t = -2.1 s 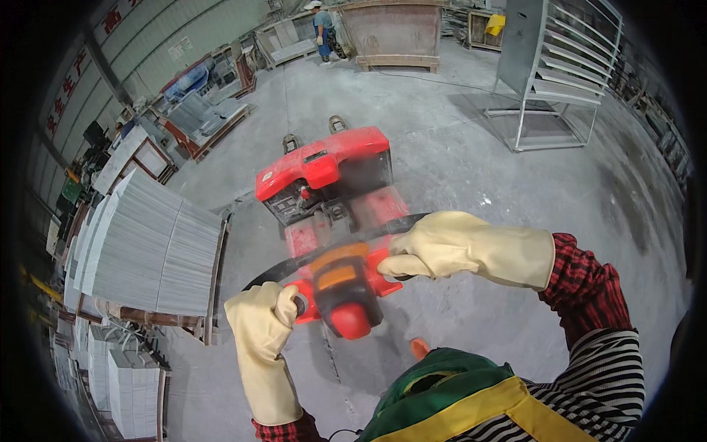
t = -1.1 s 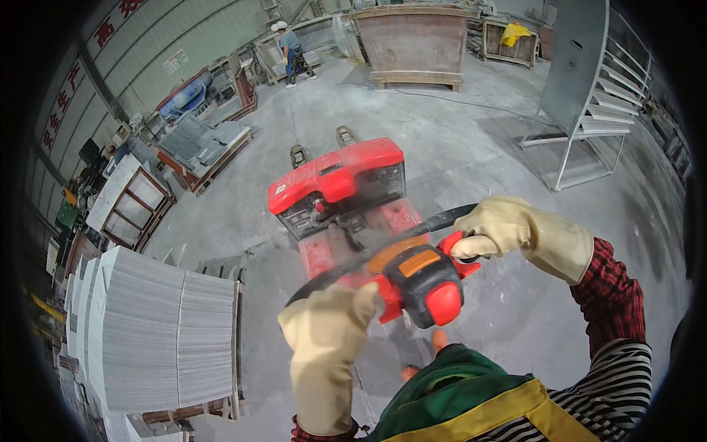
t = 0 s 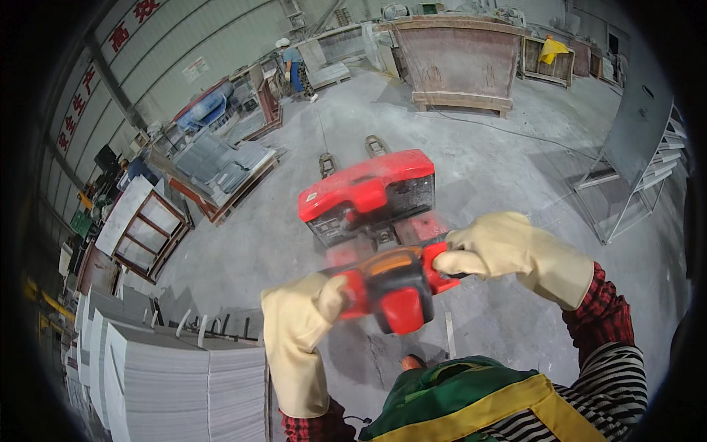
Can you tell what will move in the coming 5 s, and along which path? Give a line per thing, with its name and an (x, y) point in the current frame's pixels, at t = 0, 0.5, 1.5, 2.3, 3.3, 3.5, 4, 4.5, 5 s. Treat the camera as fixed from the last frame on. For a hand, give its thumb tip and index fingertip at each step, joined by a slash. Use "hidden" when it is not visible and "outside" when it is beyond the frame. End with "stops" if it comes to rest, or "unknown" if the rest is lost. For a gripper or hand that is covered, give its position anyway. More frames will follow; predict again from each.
red electric pallet jack: (373, 215) (341, 149) (350, 94) (321, 85) (326, 69) (326, 69) (316, 67) (307, 66) (305, 63)
left hand: (343, 276)/(325, 295) (316, 189)/(308, 207) (327, 130)/(320, 142) (316, 104)/(307, 114) (310, 87)/(302, 95) (311, 85)/(304, 92) (313, 72)/(305, 83) (308, 69)/(302, 79) (304, 68)/(297, 77)
right hand: (437, 265)/(462, 263) (390, 175)/(415, 185) (388, 117)/(397, 118) (362, 93)/(372, 95) (343, 75)/(356, 80) (343, 74)/(355, 77) (343, 69)/(349, 71) (335, 64)/(342, 66) (327, 62)/(336, 63)

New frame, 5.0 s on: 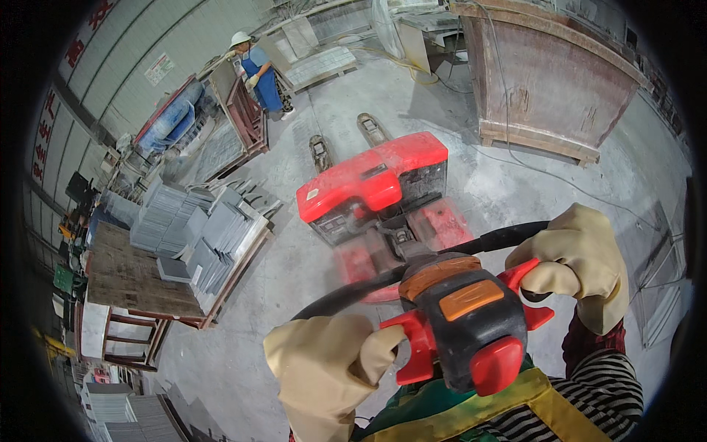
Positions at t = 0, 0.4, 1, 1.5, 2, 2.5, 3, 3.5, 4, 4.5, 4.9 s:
red electric pallet jack: (383, 210) (387, 155) (382, 106) (361, 86) (333, 76) (336, 62) (336, 52) (316, 51) (307, 52) (313, 47) (312, 43)
left hand: (404, 319)/(362, 336) (371, 237)/(354, 256) (363, 164)/(350, 182) (353, 124)/(340, 145) (342, 96)/(331, 114) (343, 80)/(337, 92) (321, 71)/(316, 83) (314, 65)/(307, 76) (312, 62)/(305, 70) (312, 64)/(308, 71) (308, 59)/(302, 71)
right hand: (521, 285)/(538, 268) (496, 196)/(521, 204) (460, 142)/(486, 144) (433, 107)/(453, 111) (406, 81)/(420, 84) (391, 63)/(406, 66) (365, 59)/(381, 61) (352, 54)/(366, 54) (347, 51)/(358, 51) (344, 55)/(350, 55) (335, 55)/(343, 54)

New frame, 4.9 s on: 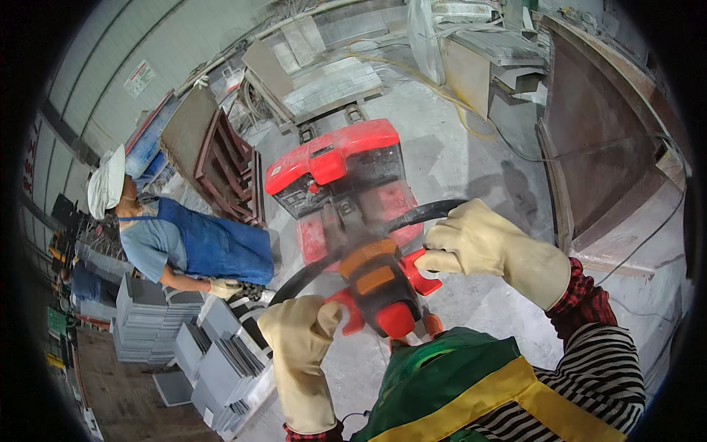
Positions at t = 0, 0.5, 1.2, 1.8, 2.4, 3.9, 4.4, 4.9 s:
red electric pallet jack: (340, 186) (299, 169) (280, 139) (271, 134) (279, 119) (289, 84) (281, 77) (283, 70)
left hand: (342, 299)/(322, 314) (320, 259)/(301, 280) (254, 205)/(246, 218) (249, 180)/(245, 186) (243, 172)/(241, 180) (268, 106)/(263, 119) (267, 89)/(261, 101) (268, 79)/(262, 91)
right hand: (424, 270)/(440, 249) (403, 236)/(415, 223) (319, 196)/(343, 184) (304, 157)/(333, 155) (308, 152)/(317, 153) (308, 89)/(327, 93) (306, 74)/(324, 78) (300, 63)/(317, 68)

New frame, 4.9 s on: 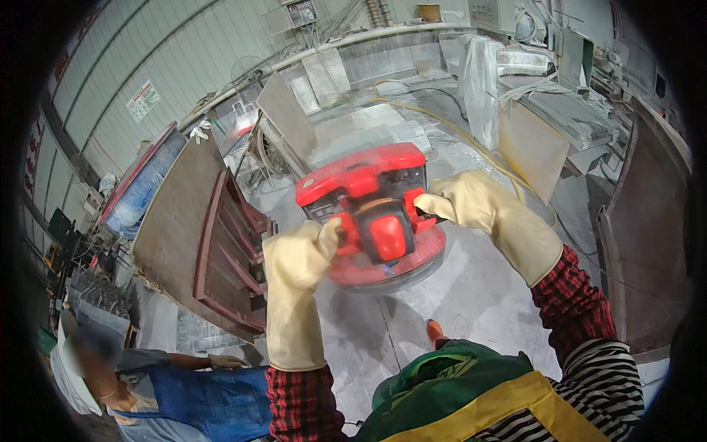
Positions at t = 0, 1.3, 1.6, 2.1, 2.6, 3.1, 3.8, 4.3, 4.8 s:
red electric pallet jack: (366, 201) (363, 133) (363, 141) (367, 149) (377, 141) (380, 141) (374, 138) (375, 135) (372, 141)
wooden pallet stacked with pale stone slabs: (362, 133) (362, 133) (362, 133) (362, 133) (386, 97) (392, 93) (386, 91) stops
left hand: (330, 220)/(317, 243) (339, 195)/(325, 197) (354, 203)/(333, 204) (354, 276)/(353, 215) (348, 257)/(355, 218) (348, 252)/(355, 212) (344, 248)/(347, 211) (348, 245)/(350, 205) (339, 250)/(349, 211)
right hand: (416, 203)/(435, 203) (406, 182)/(399, 177) (408, 194)/(406, 182) (436, 234)/(394, 200) (425, 223)/(389, 197) (424, 226)/(389, 196) (419, 219)/(384, 193) (423, 216)/(387, 191) (425, 212)/(383, 191)

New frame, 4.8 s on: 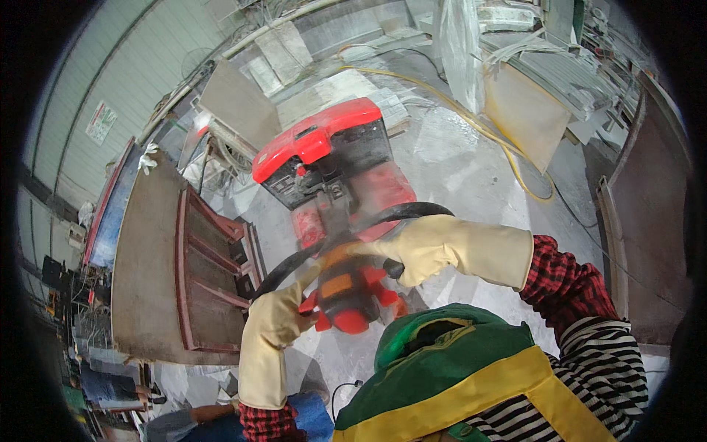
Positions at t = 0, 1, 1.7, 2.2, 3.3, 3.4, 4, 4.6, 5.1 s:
red electric pallet jack: (329, 171) (329, 185) (330, 196) (334, 203) (445, 343) (456, 351) outside outside hidden
wooden pallet stacked with pale stone slabs: (336, 94) (335, 98) (345, 99) (350, 107) (445, 158) (457, 161) (544, 317) (610, 381) outside
left hand: (312, 320)/(315, 270) (330, 314)/(323, 295) (328, 298)/(324, 283) (327, 314)/(310, 303) outside/(363, 430) outside/(366, 437) outside outside unknown
right hand: (412, 280)/(353, 251) (396, 288)/(369, 251) (390, 275)/(387, 245) (391, 296)/(390, 261) (483, 423)/(494, 389) (486, 429)/(497, 394) outside unknown

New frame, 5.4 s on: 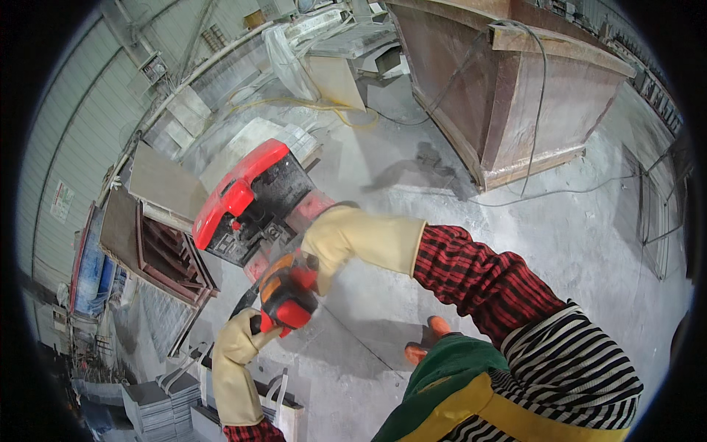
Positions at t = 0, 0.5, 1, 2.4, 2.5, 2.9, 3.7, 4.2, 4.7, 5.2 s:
red electric pallet jack: (256, 215) (289, 221) (320, 265) (532, 391) (550, 368) (601, 418) hidden hidden hidden hidden
wooden pallet stacked with pale stone slabs: (260, 138) (299, 136) (326, 170) (581, 301) (592, 274) (647, 340) hidden hidden hidden hidden
left hand: (279, 333)/(266, 319) (303, 345)/(289, 340) (351, 396)/(326, 385) outside outside outside unknown
right hand: (329, 294)/(331, 267) (360, 313)/(353, 282) (422, 357)/(408, 328) (559, 441)/(557, 420) outside/(556, 423) unknown

